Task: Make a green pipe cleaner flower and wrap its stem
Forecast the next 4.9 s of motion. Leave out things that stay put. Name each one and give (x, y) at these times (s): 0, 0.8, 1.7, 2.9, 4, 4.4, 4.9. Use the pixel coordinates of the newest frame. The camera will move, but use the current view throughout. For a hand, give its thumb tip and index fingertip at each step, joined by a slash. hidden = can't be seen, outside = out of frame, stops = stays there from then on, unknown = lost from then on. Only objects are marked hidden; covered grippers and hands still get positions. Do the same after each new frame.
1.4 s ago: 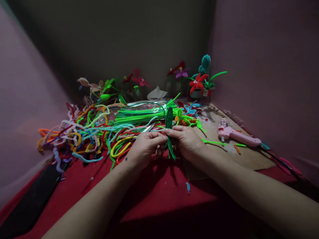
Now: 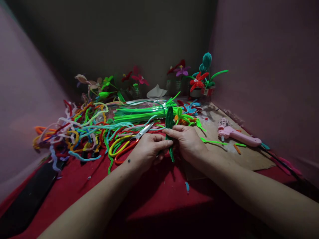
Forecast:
dark green folded pipe cleaner bundle: (169, 133) (166, 132) (159, 147) (153, 135) (154, 138) stops
left hand: (173, 141)/(166, 148) (161, 131)/(159, 135) (157, 128)/(146, 137) (160, 131)/(153, 140) (148, 124)/(144, 126) (149, 125)/(151, 124) (153, 125)/(145, 134)
right hand: (165, 130)/(172, 135) (162, 134)/(163, 137) (154, 150)/(158, 157) (157, 146)/(157, 151) (158, 149)/(159, 153) stops

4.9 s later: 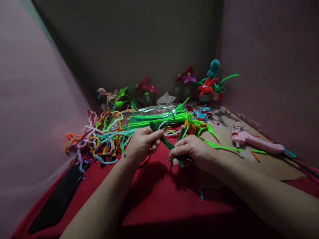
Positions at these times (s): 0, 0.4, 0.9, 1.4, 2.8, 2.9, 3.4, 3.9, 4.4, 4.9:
dark green folded pipe cleaner bundle: (167, 143) (166, 143) (167, 143) (168, 143) (170, 142) (172, 144) (169, 142) (167, 143) (168, 146) (175, 156)
left hand: (165, 131)/(157, 139) (166, 132)/(159, 139) (166, 131)/(159, 140) (170, 135)/(165, 143) (157, 128)/(158, 127) (167, 137)/(171, 136) (159, 126)/(161, 126) (157, 126)/(152, 134) (166, 136)/(167, 130) (174, 156)/(176, 161)
right hand: (170, 154)/(173, 159) (170, 154)/(173, 160) (168, 150)/(168, 156) (169, 151)/(170, 157) (171, 149)/(171, 154) (171, 149)/(173, 155) (171, 150)/(173, 157) (170, 153)/(171, 159) (171, 153)/(172, 159) (175, 161)/(176, 167)

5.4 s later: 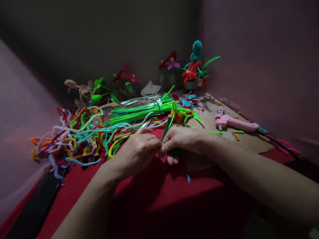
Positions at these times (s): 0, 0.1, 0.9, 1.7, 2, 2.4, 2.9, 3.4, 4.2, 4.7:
dark green folded pipe cleaner bundle: (160, 147) (160, 147) (159, 142) (160, 141) (161, 137) (158, 135) (159, 139) (154, 130) (170, 146) (169, 144)
left hand: (159, 146)/(159, 156) (158, 145)/(157, 155) (156, 140)/(157, 142) (161, 142)/(161, 147) (156, 140)/(157, 146) (156, 138)/(157, 145) (157, 145)/(159, 153) (152, 133)/(156, 137) (162, 146)/(168, 150) (161, 142)/(165, 147)
right hand: (161, 153)/(163, 159) (159, 150)/(163, 158) (161, 144)/(163, 149) (162, 145)/(165, 148) (162, 123)/(165, 133) (167, 135)/(165, 138) (161, 139)/(163, 142) (156, 138)/(157, 139) (173, 148)/(177, 149) (167, 143)/(170, 147)

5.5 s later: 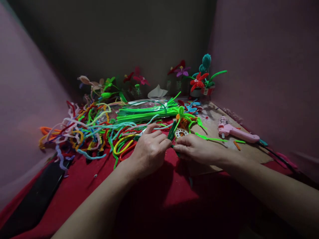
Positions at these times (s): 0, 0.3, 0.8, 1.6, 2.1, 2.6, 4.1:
dark green folded pipe cleaner bundle: (173, 146) (172, 146) (158, 124) (159, 128) (162, 133) (162, 134) (164, 136)
left hand: (167, 143)/(167, 151) (168, 144)/(167, 150) (151, 123)/(148, 112) (164, 131)/(164, 129) (159, 124)/(156, 132) (157, 122)/(157, 122) (164, 129)/(155, 136)
right hand: (174, 148)/(183, 156) (172, 151)/(176, 158) (163, 134)/(165, 139) (164, 138)/(164, 145) (165, 141)/(168, 150) stops

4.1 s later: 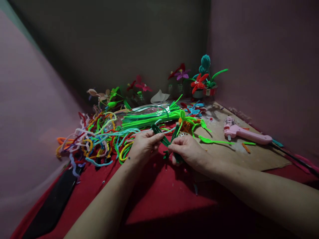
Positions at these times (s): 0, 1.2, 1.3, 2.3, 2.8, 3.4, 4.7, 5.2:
dark green folded pipe cleaner bundle: (165, 141) (165, 140) (164, 141) (174, 129) (175, 128) (174, 131) (177, 127) (179, 127)
left hand: (165, 134)/(157, 141) (164, 133)/(159, 136) (162, 131)/(157, 134) (171, 139)/(168, 143) (170, 146)/(174, 147) (171, 146)/(169, 153) (175, 144)/(175, 151) (174, 147)/(173, 154)
right hand: (169, 148)/(171, 157) (168, 148)/(172, 157) (168, 149)/(172, 157) (171, 136)/(172, 140) (171, 136)/(173, 137) (170, 139)/(177, 143) (171, 136)/(176, 137) (172, 135)/(175, 136)

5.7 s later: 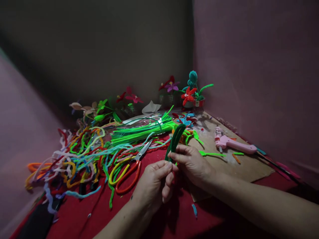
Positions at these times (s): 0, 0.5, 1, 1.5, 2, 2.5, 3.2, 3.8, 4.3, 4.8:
dark green folded pipe cleaner bundle: (173, 146) (168, 150) (166, 160) stops
left hand: (173, 164)/(177, 169) (167, 152)/(166, 153) (167, 153)/(165, 156) (167, 153)/(161, 158) (161, 145)/(156, 147) (160, 144)/(158, 147) (157, 141)/(156, 140) (156, 145)/(157, 148) (159, 144)/(158, 145) (160, 145)/(158, 149)
right hand: (169, 155)/(171, 155) (167, 160)/(171, 163) (168, 174)/(171, 174) (165, 168)/(166, 173) (167, 171)/(168, 175) (168, 168)/(172, 172) (169, 169)/(172, 173) (168, 170)/(171, 175) (168, 169)/(172, 174) (169, 170)/(174, 176)

